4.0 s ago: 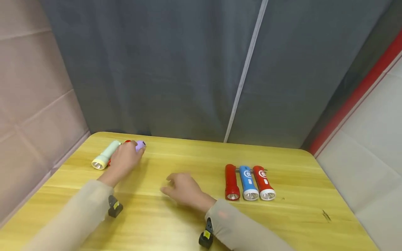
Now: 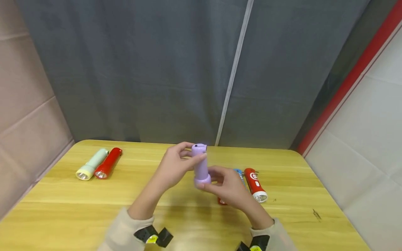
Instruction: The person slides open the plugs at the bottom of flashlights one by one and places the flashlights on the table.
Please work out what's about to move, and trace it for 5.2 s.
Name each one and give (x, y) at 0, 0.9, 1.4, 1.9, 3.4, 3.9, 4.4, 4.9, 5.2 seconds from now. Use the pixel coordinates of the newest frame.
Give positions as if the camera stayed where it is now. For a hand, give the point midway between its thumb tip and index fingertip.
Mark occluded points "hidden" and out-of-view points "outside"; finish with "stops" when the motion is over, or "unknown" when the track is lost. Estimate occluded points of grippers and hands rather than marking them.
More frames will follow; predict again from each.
purple flashlight: (201, 166) (207, 165) (209, 167) (210, 168) (210, 175) (211, 176) stops
left hand: (200, 152) (201, 150) (202, 154) (204, 156) (204, 161) (205, 163) stops
right hand: (199, 180) (207, 175) (210, 178) (209, 180) (210, 188) (210, 191) stops

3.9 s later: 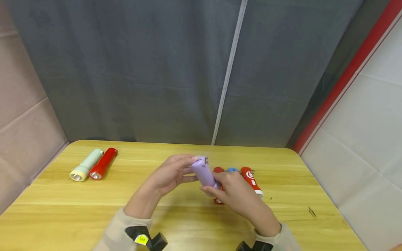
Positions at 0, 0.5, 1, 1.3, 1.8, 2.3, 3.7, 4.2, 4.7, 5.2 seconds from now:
purple flashlight: (206, 176) (206, 177) (205, 177) (205, 178) (205, 178) (204, 176) (199, 174) (198, 177) (198, 182) (197, 184)
left hand: (200, 163) (200, 164) (201, 165) (201, 165) (201, 166) (201, 163) (198, 161) (198, 169) (197, 173) (197, 175)
right hand: (206, 190) (206, 191) (205, 191) (205, 192) (205, 192) (205, 191) (197, 192) (195, 195) (195, 201) (197, 199)

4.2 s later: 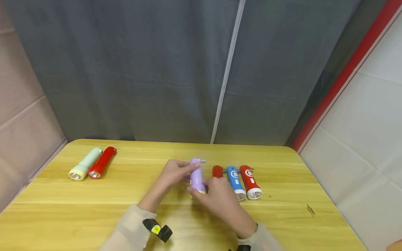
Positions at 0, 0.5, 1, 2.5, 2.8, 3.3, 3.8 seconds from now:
left hand: (197, 168) (196, 172) (196, 174) (199, 179) (200, 180) (187, 175) (145, 164)
right hand: (194, 193) (194, 200) (196, 198) (198, 197) (199, 197) (193, 188) (157, 197)

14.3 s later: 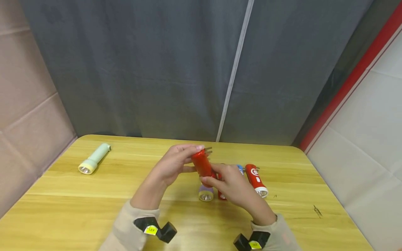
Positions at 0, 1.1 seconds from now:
left hand: (204, 151) (197, 146)
right hand: (201, 179) (193, 173)

